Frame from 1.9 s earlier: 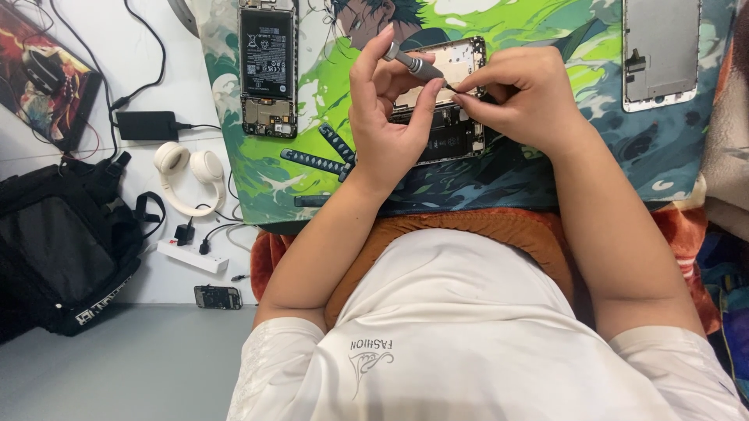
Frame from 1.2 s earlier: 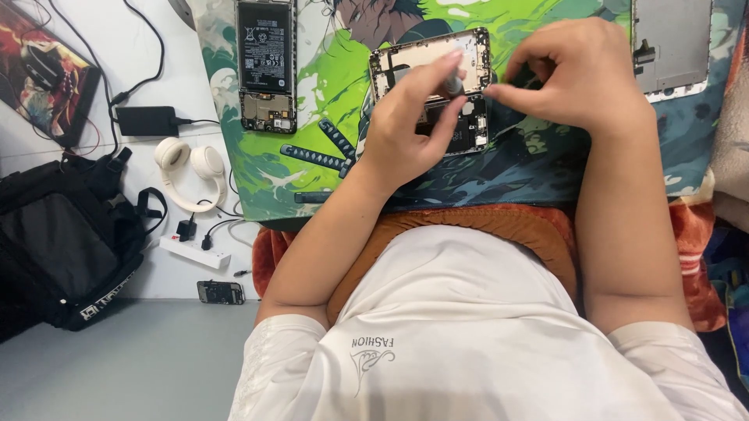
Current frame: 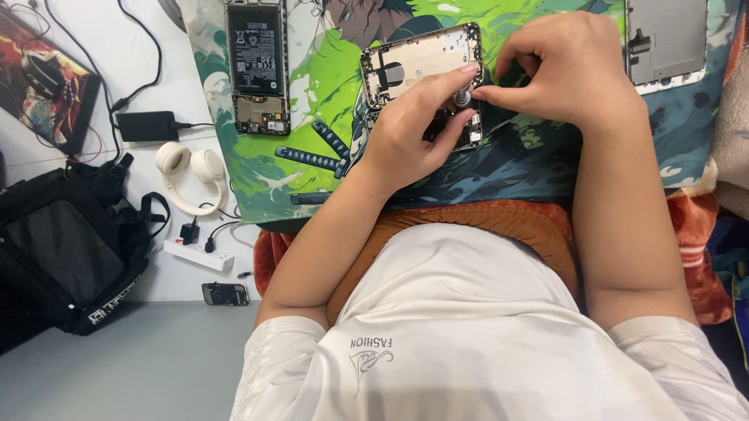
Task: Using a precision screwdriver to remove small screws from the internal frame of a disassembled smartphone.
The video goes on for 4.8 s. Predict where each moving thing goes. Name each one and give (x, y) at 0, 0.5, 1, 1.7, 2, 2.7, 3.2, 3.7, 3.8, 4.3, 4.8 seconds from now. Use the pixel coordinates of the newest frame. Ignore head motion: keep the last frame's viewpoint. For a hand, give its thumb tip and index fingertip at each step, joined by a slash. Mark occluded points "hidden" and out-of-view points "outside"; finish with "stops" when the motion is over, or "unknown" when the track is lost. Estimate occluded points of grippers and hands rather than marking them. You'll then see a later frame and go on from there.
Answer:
gray precision screwdriver: (461, 98) (465, 101) (459, 106) (467, 109) (471, 110) (394, 88) (407, 94) (400, 93) (398, 93) (391, 92) (427, 95)
left hand: (471, 113)/(469, 74) (473, 114)/(476, 76) (484, 134)/(490, 116) (482, 122)/(497, 131) (469, 117)/(488, 83) (411, 103)/(384, 66) (415, 109)/(407, 81) (401, 123)/(423, 100) (401, 120)/(420, 96) (407, 108)/(375, 70) (439, 106)/(423, 76)
right hand: (478, 86)/(504, 77) (480, 85)/(502, 77) (489, 81)/(503, 75) (477, 80)/(504, 76) (499, 80)/(505, 76) (464, 126)/(499, 84) (463, 135)/(498, 87) (461, 135)/(500, 87) (461, 134)/(499, 87) (439, 122)/(453, 101) (524, 71)/(529, 95)

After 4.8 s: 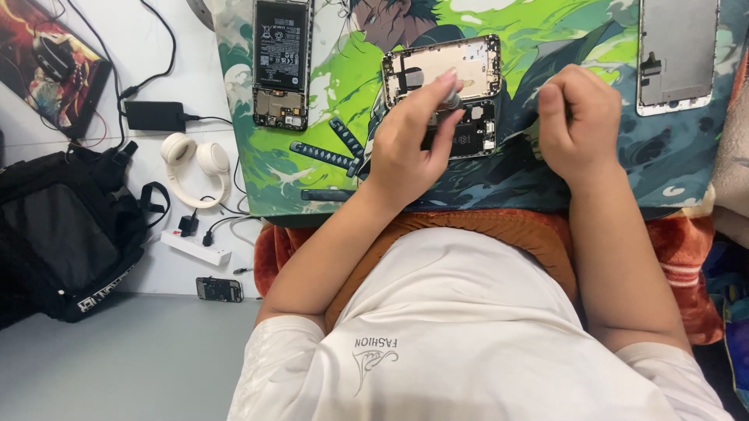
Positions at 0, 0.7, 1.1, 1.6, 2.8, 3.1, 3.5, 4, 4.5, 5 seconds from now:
left hand: (459, 112)/(449, 82) (456, 117)/(476, 91) (441, 132)/(476, 104) (455, 107)/(446, 75) (456, 109)/(449, 79) (456, 108)/(452, 81) (457, 113)/(447, 83) (458, 116)/(436, 77) (468, 122)/(450, 88) (466, 114)/(461, 84)
right hand: (541, 86)/(543, 109) (496, 111)/(501, 113) (492, 111)/(502, 115) (486, 113)/(493, 117) (475, 117)/(485, 116) (477, 116)/(485, 116) (474, 119)/(483, 117) (480, 117)/(479, 117) (480, 117)/(479, 116) (512, 95)/(512, 96)

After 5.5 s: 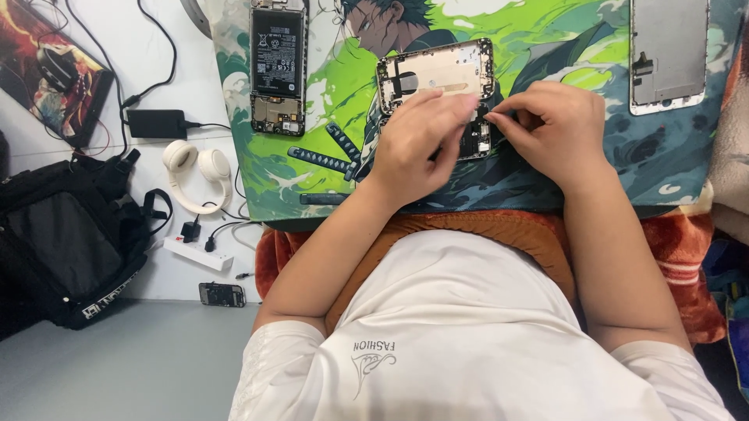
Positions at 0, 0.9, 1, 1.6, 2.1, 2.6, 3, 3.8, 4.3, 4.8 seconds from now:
gray precision screwdriver: (449, 110) (455, 110) (444, 107) (448, 107) (477, 108) (480, 110) (484, 112) (482, 113) (482, 113) (470, 109)
left hand: (469, 127)/(482, 100) (459, 118)/(460, 98) (453, 115)/(445, 94) (458, 118)/(447, 90) (482, 120)/(484, 87) (481, 123)/(488, 94) (482, 126)/(492, 100) (473, 147)/(507, 126) (481, 126)/(488, 97) (476, 124)/(462, 86)
right hand: (495, 109)/(496, 108) (487, 112)/(492, 113) (483, 117)/(488, 117) (517, 93)/(514, 96) (498, 106)/(505, 110) (496, 109)/(502, 112) (497, 109)/(504, 113) (511, 110)/(502, 112) (499, 106)/(506, 111) (483, 127)/(493, 123)

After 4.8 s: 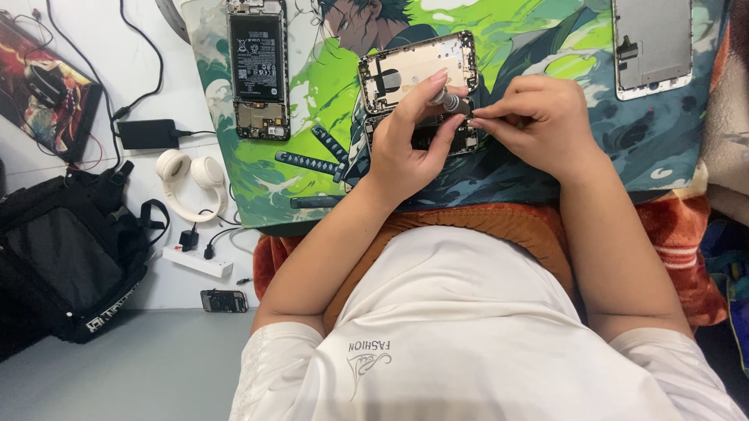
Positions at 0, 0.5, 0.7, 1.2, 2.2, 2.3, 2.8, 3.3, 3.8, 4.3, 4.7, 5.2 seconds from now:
gray precision screwdriver: (452, 103) (440, 100) (446, 102) (466, 106) hidden hidden hidden (470, 113) (458, 120) (465, 119) hidden hidden
left hand: (460, 119)/(442, 80) (450, 115)/(428, 81) (456, 118)/(443, 85) (470, 119)/(470, 92) (461, 139)/(496, 116) (459, 140)/(498, 117) (473, 119)/(484, 94) (483, 127)/(475, 88) (467, 129)/(465, 100) (474, 130)/(478, 101) (458, 156)/(501, 141) (463, 140)/(494, 123)
right hand: (470, 120)/(479, 115) (486, 101)/(486, 104) (493, 92)/(496, 96) (488, 98)/(494, 101) (475, 146)/(489, 148) (474, 144)/(493, 147) (476, 143)/(489, 143) (485, 124)/(487, 126) (486, 130)/(489, 133) (479, 138)/(484, 143) (487, 130)/(503, 150) (477, 138)/(498, 145)

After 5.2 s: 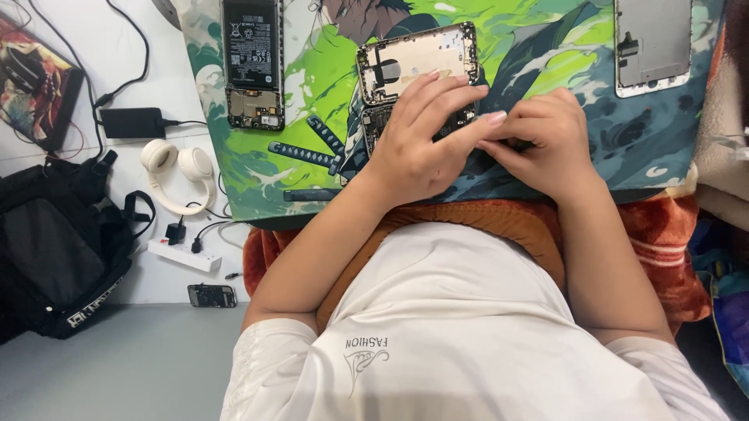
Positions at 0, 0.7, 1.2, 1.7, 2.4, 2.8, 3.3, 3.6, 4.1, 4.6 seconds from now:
gray precision screwdriver: hidden (466, 117) (467, 116) (465, 113) (463, 109) (455, 105) (470, 112) hidden hidden hidden
left hand: (463, 135)/(495, 118) (470, 124)/(482, 96) (468, 123)/(479, 94) (471, 130)/(491, 106) (470, 123)/(468, 84) (465, 119)/(458, 84) (473, 124)/(486, 91) (464, 144)/(506, 127) (460, 143)/(502, 116) (457, 134)/(498, 108)
right hand: (475, 135)/(496, 142) (481, 126)/(483, 129) (480, 128)/(483, 130) (481, 128)/(485, 134) (483, 126)/(483, 131) (487, 122)/(486, 123) (477, 139)/(485, 143) (487, 127)/(510, 148) (477, 136)/(492, 144) (474, 137)/(482, 141)

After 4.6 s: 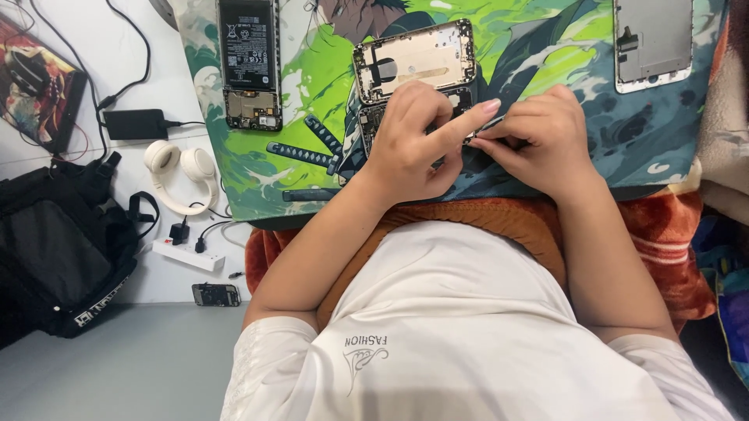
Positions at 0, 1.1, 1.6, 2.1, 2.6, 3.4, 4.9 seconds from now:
left hand: (454, 132)/(494, 106) (449, 119)/(441, 84) (454, 122)/(457, 92) (443, 136)/(479, 118) (444, 137)/(484, 111) (446, 137)/(479, 109) (438, 141)/(477, 114)

